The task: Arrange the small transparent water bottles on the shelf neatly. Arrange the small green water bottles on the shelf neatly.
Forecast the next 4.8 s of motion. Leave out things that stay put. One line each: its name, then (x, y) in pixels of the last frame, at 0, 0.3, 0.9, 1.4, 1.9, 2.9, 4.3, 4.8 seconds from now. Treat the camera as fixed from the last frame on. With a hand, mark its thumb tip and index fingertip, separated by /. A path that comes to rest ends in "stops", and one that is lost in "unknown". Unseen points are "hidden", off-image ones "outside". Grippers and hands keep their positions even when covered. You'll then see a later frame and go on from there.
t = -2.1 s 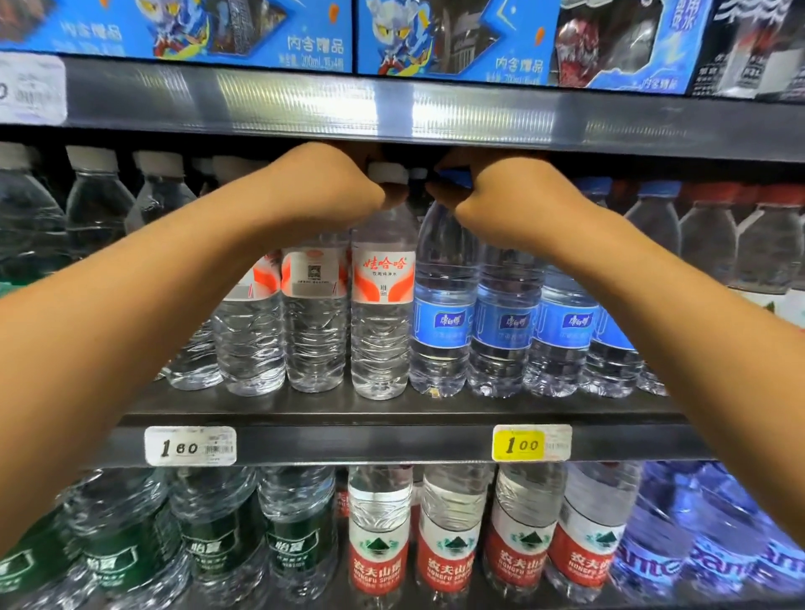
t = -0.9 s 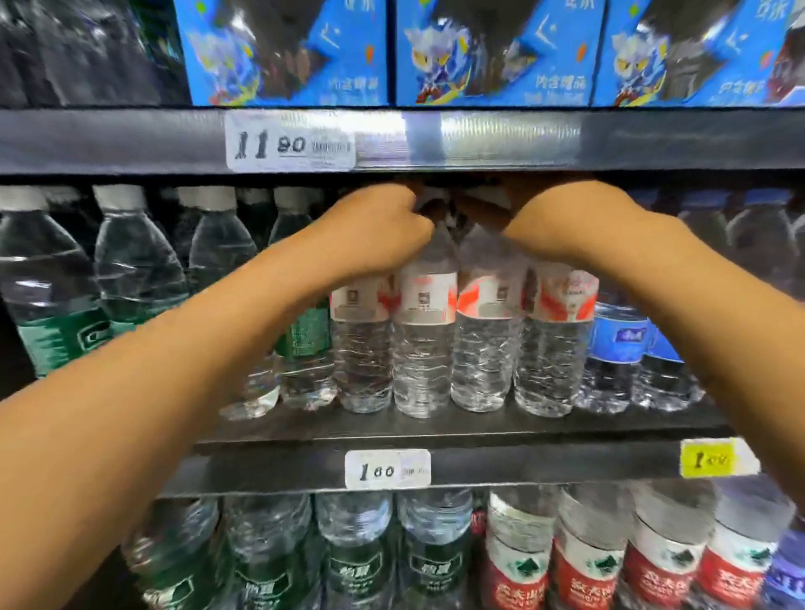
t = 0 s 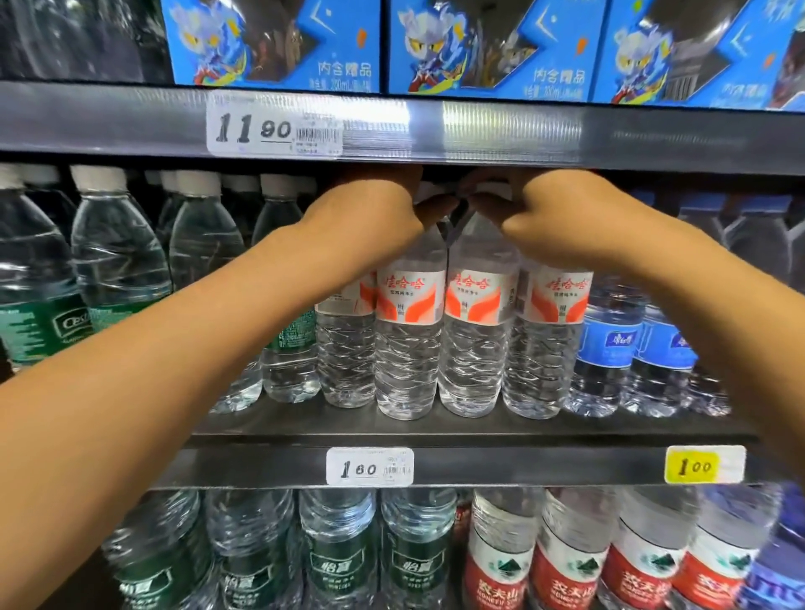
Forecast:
green-labeled small water bottle: (291, 330) (291, 330) (291, 330) (291, 330) (291, 330) (291, 330) (263, 301) (259, 299)
left hand: (457, 195)/(435, 175) (431, 210)/(381, 238) (441, 203)/(398, 222) (454, 205)/(415, 224) (450, 204)/(399, 228) (354, 198)/(325, 225) (309, 204)/(275, 233) (322, 214)/(266, 239)
right hand: (481, 204)/(480, 201) (469, 198)/(486, 205) (482, 199)/(496, 205) (478, 197)/(494, 206) (479, 198)/(489, 205) (430, 203)/(476, 225) (323, 195)/(374, 224) (319, 196)/(353, 197)

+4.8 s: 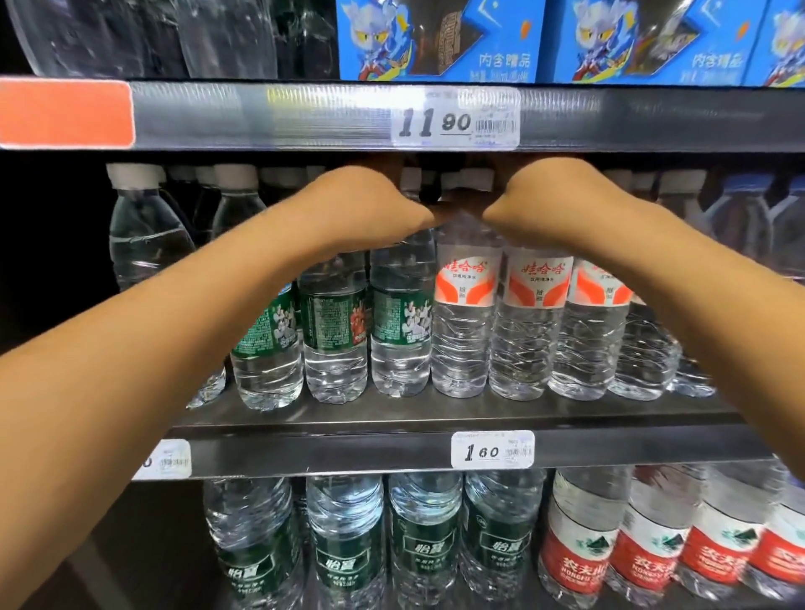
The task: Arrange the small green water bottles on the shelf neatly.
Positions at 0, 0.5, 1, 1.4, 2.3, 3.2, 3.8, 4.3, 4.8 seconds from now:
left hand: (451, 205)/(395, 232) (437, 211)/(386, 232) (417, 209)/(398, 207) (439, 206)/(415, 190) (405, 203)/(371, 213) (367, 209)/(339, 201) (369, 205)/(324, 214) (371, 196)/(327, 211) (367, 214)/(340, 207)
right hand: (449, 188)/(470, 188) (462, 199)/(481, 205) (430, 193)/(452, 203) (447, 182)/(444, 166) (458, 192)/(493, 209) (370, 203)/(411, 213) (373, 204)/(417, 221) (402, 204)/(436, 229) (396, 202)/(419, 213)

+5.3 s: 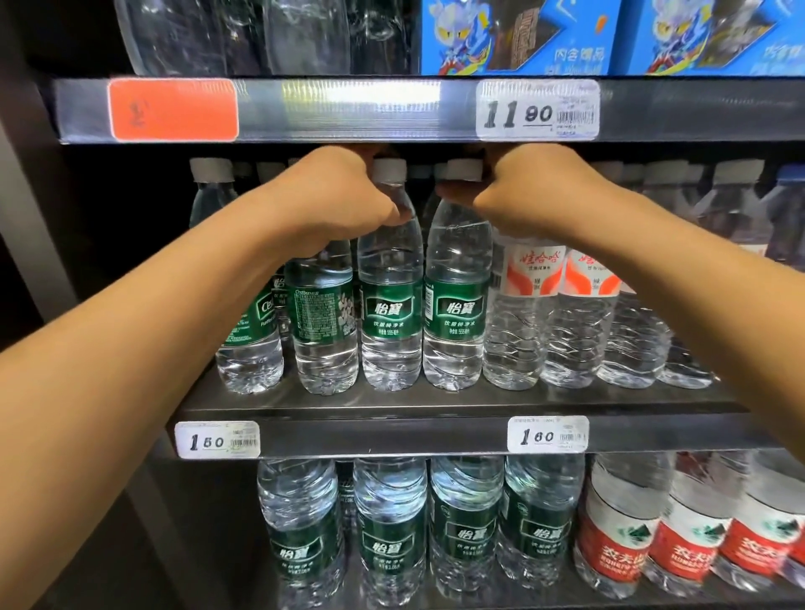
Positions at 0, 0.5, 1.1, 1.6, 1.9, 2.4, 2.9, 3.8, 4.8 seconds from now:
green-labeled small water bottle: (458, 280) (458, 280) (446, 304) stops
green-labeled small water bottle: (322, 294) (322, 294) (322, 294) (319, 285) (314, 285) (311, 286) (309, 286) stops
green-labeled small water bottle: (248, 321) (248, 321) (248, 321) (226, 289) (228, 286) (227, 287) (216, 291) (223, 290) (223, 288)
left hand: (418, 207)/(379, 220) (422, 207)/(386, 218) (306, 183)/(319, 171) (256, 209)/(193, 225) (246, 221)/(201, 218) (256, 216)/(200, 218) (242, 214)/(186, 206) (250, 208)/(208, 220) (236, 218)/(178, 210)
right hand: (438, 184)/(471, 183) (441, 189)/(465, 188) (389, 186)/(435, 206) (302, 193)/(346, 212) (290, 193)/(334, 212) (296, 188)/(339, 206) (299, 194)/(335, 202) (275, 193)/(325, 205) (275, 214)/(322, 211)

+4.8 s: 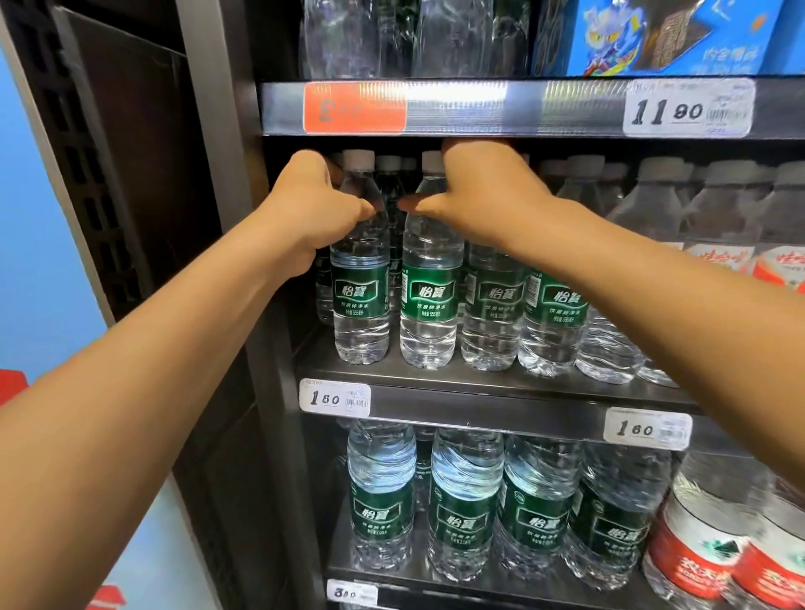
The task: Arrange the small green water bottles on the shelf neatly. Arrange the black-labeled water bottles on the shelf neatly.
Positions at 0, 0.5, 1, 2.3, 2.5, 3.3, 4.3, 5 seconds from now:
green-labeled small water bottle: (360, 264) (359, 263) (378, 256) hidden hidden hidden hidden hidden
left hand: (371, 203)/(335, 194) (379, 198)/(346, 204) (426, 232)/(399, 206) outside outside outside outside outside
right hand: (407, 201)/(457, 199) (405, 201)/(457, 208) (547, 240)/(566, 202) outside outside outside outside outside

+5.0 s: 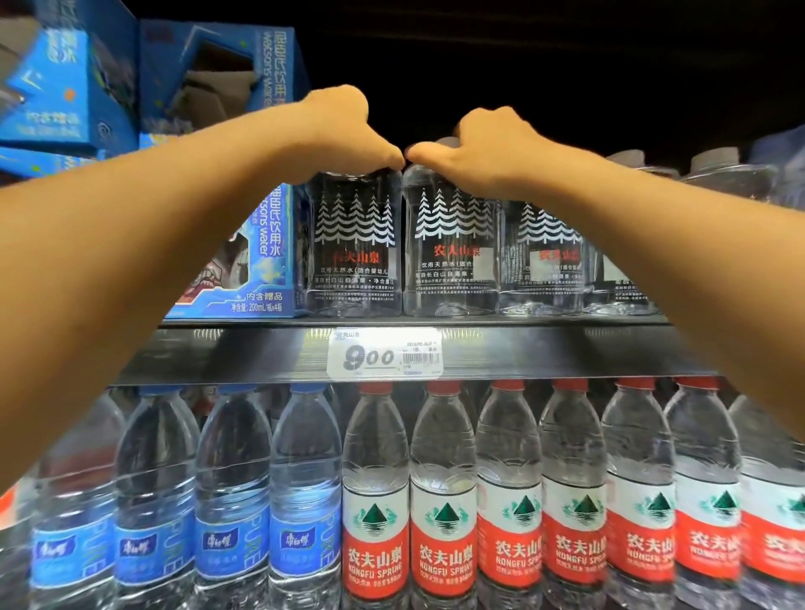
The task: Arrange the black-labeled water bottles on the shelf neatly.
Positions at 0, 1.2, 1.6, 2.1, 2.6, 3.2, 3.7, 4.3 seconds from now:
wide bottle with white pine tree print: (353, 234) (590, 196) stops
wide bottle with white pine tree print: (452, 233) (585, 251) stops
wide bottle with white pine tree print: (543, 245) (553, 251) (556, 250) (546, 241) (548, 240) (543, 238) (547, 241) (547, 267)
wide bottle with white pine tree print: (625, 270) (687, 241) (684, 240) (677, 239) (660, 240) (652, 240) (640, 243) (639, 253)
wide bottle with white pine tree print: (729, 182) (729, 182) (729, 182) (729, 182) (729, 182) (729, 182) (729, 182) (754, 241)
left hand: (412, 160)/(380, 154) (596, 195)/(559, 168) (601, 198)/(556, 178) (588, 162)/(550, 167) (603, 177)/(540, 167) (606, 172)/(526, 163) (613, 156)/(537, 159) (697, 197)/(639, 160)
right hand: (407, 146)/(461, 170) (615, 186)/(677, 187) (624, 194)/(684, 195) (612, 167)/(681, 170) (605, 166)/(659, 174) (603, 168)/(661, 175) (619, 141)/(656, 180) (697, 169)/(726, 179)

